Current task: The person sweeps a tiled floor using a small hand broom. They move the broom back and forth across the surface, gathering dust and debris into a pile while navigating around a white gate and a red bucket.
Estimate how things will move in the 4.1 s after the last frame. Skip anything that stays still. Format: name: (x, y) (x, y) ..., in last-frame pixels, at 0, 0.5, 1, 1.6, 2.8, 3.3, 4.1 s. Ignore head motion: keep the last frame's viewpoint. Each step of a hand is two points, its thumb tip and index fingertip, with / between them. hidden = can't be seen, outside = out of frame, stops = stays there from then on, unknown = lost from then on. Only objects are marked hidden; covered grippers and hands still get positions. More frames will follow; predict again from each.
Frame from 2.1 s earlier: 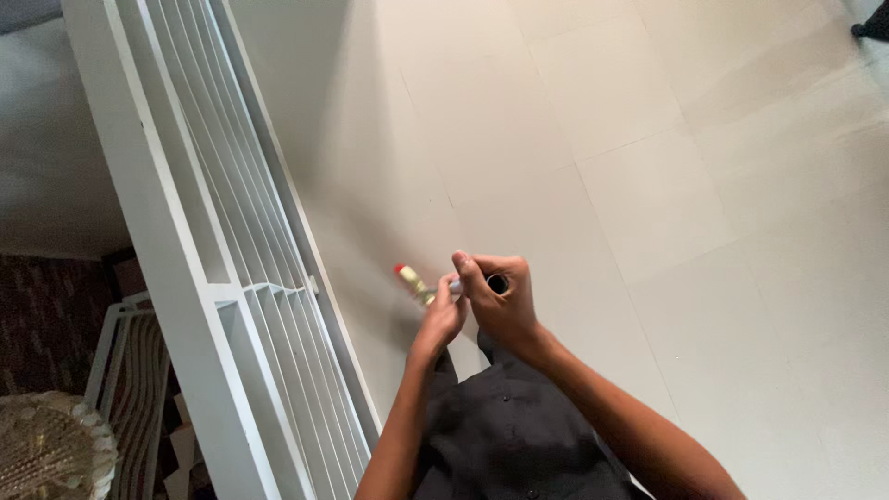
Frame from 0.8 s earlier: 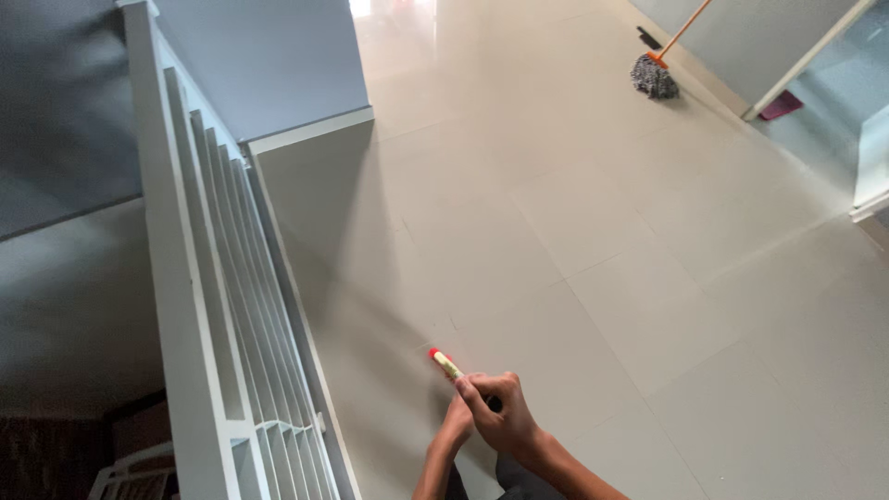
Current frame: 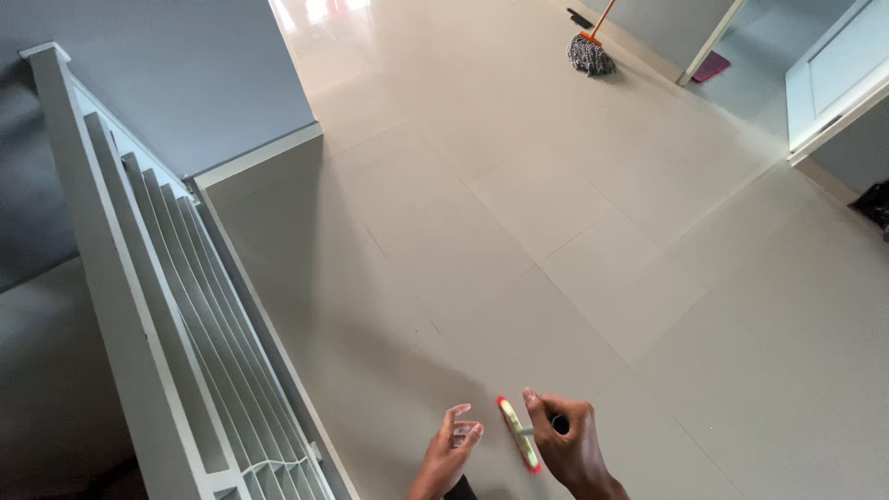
broom with red bristles and patterned handle: (528, 432) (535, 456) (548, 445) (543, 450) (581, 490) (586, 467) (544, 385)
left hand: (478, 426)/(468, 407) (490, 421)/(484, 406) (533, 421)/(524, 401) (555, 438)/(560, 424) (657, 443)/(629, 459) (639, 445)/(608, 459) (613, 418)/(587, 433)
right hand: (532, 393)/(552, 429) (539, 410)/(552, 442) (554, 405)/(569, 437) (547, 412)/(554, 438) (558, 453)/(566, 441) (568, 462)/(577, 446) (527, 412)/(525, 416)

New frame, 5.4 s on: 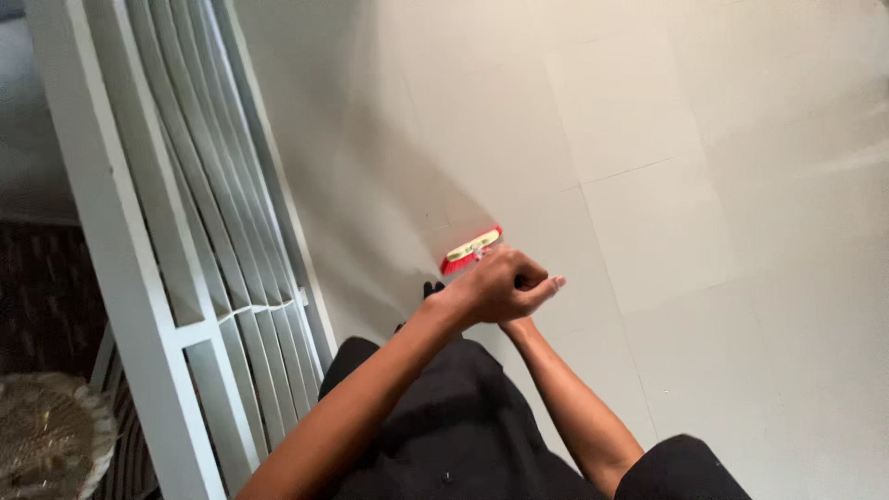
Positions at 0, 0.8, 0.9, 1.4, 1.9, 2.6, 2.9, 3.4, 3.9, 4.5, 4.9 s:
broom with red bristles and patterned handle: (479, 254) (541, 322) (555, 285) (573, 286) (526, 342) (573, 241) (555, 260) (459, 274) (440, 222) (531, 184) (627, 255)
left hand: (560, 283)/(509, 299) (605, 282)/(572, 312) (606, 276)/(576, 303) (640, 281)/(580, 308) (613, 302)/(565, 322) (673, 279)/(619, 300) (651, 264)/(593, 283) (498, 230)/(466, 241) (486, 211)/(446, 215) (580, 198)/(543, 211) (685, 253)/(637, 258)
right hand: (476, 274)/(477, 263) (533, 295)/(531, 297) (521, 286)/(524, 289) (526, 278)/(533, 284) (523, 314)/(525, 301) (537, 261)/(538, 265) (528, 276)/(533, 275) (447, 284)/(453, 282) (424, 223)/(431, 232) (490, 206)/(491, 213) (570, 256)/(579, 258)

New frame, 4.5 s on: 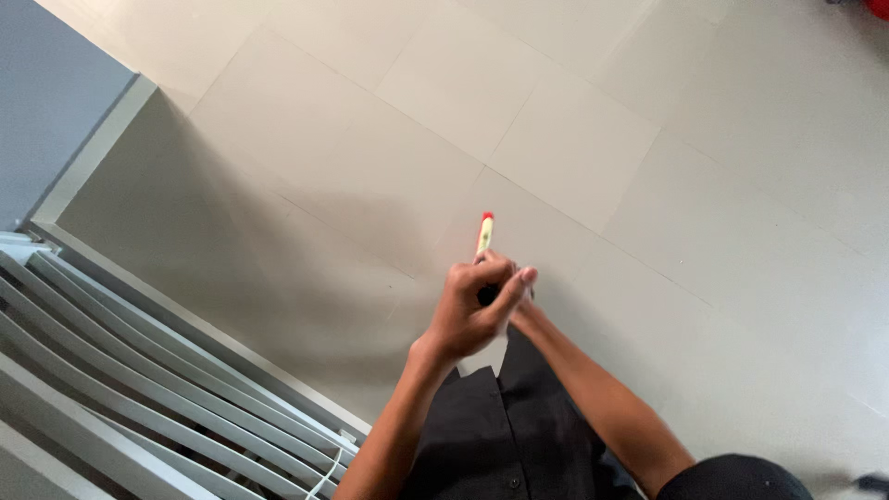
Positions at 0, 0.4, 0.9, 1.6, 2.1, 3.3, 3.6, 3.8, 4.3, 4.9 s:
broom with red bristles and patterned handle: (483, 250) (598, 214) (652, 172) (757, 113) (870, 69) outside outside outside (733, 1) (658, 1)
left hand: (530, 276)/(516, 304) (637, 214)/(610, 248) (716, 151)/(678, 184) (844, 72)/(794, 95) outside outside outside outside outside outside
right hand: (472, 270)/(477, 271) (561, 235)/(567, 228) (596, 205)/(602, 197) (681, 164)/(692, 159) (786, 117)/(793, 119) outside/(794, 0) outside outside (669, 19)/(663, 11) (623, 22)/(625, 20)

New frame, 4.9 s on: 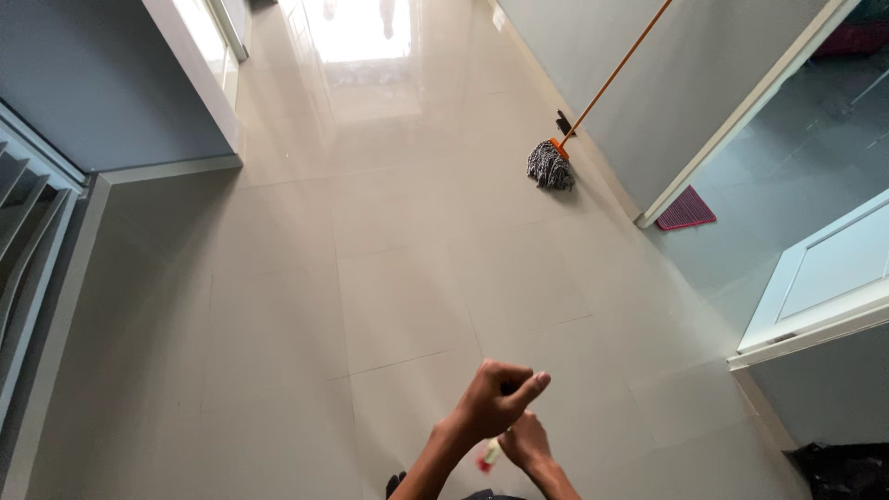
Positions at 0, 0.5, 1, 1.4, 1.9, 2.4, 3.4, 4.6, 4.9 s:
broom with red bristles and patterned handle: (493, 444) (493, 419) (453, 375) (396, 423) outside outside outside outside outside
left hand: (544, 378)/(500, 399) (501, 366)/(478, 388) (502, 376)/(474, 406) (497, 411)/(484, 412) outside outside outside outside outside
right hand: (498, 423)/(503, 423) (491, 413)/(489, 399) (447, 415)/(459, 416) (425, 409)/(428, 406) outside outside outside outside outside

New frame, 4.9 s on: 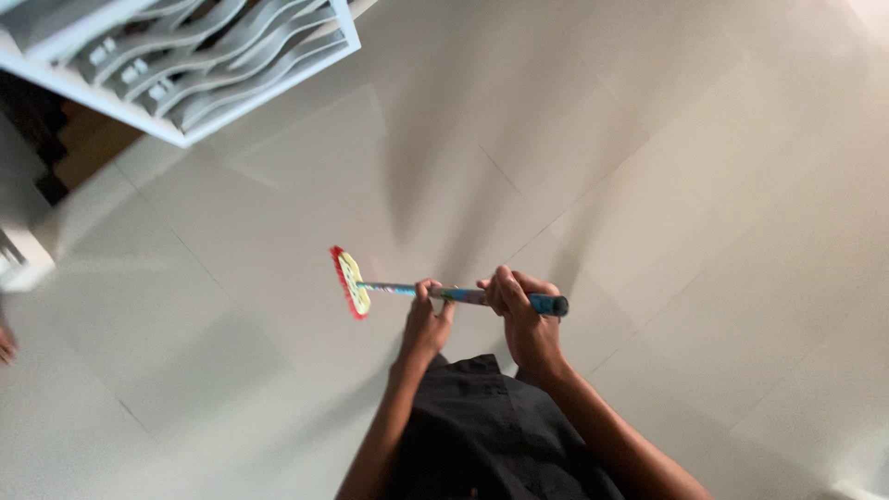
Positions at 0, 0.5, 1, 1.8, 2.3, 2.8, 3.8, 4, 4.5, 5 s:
broom with red bristles and patterned handle: (433, 292) (416, 303) (407, 299) (363, 369) outside outside outside outside outside outside
left hand: (455, 296)/(435, 285) (432, 316)/(420, 303) (414, 312)/(407, 294) (351, 358)/(369, 339) (374, 431)/(384, 428) outside outside outside outside outside
right hand: (505, 272)/(499, 309) (473, 288)/(463, 321) (437, 290)/(431, 331) (362, 385)/(335, 395) outside outside outside outside outside outside

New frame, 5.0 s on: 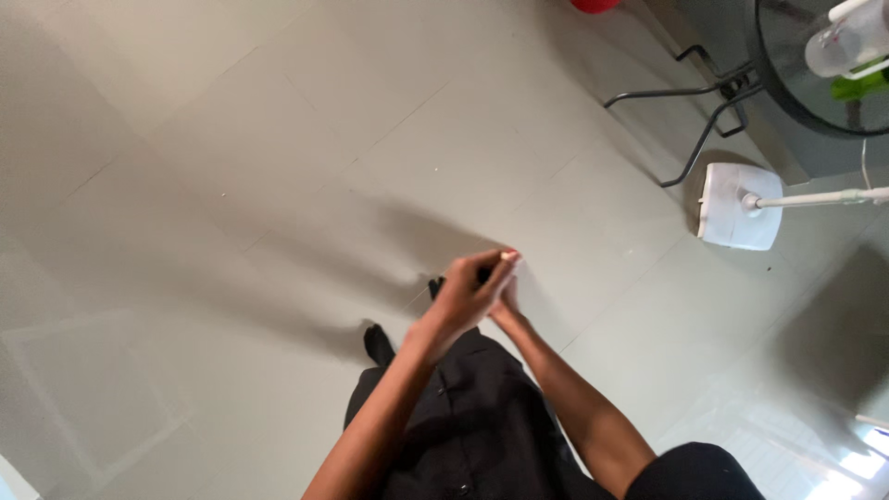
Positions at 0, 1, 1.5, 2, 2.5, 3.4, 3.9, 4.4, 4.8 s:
broom with red bristles and patterned handle: (486, 275) (535, 240) (468, 200) (518, 181) (631, 205) (610, 106) (670, 82) (688, 99) (627, 53)
left hand: (515, 267)/(517, 282) (545, 200)/(532, 236) (523, 209)/(511, 238) (557, 145)/(533, 190) (663, 147)/(643, 176) (696, 89)/(684, 117) (747, 38)/(730, 81) (745, 63)/(724, 99) outside/(664, 39)
right hand: (472, 274)/(480, 273) (511, 256)/(510, 255) (457, 223)/(460, 219) (501, 206)/(515, 209) (613, 213)/(613, 208) (582, 155)/(581, 136) (615, 132)/(624, 145) (658, 142)/(659, 141) (582, 99)/(589, 100)

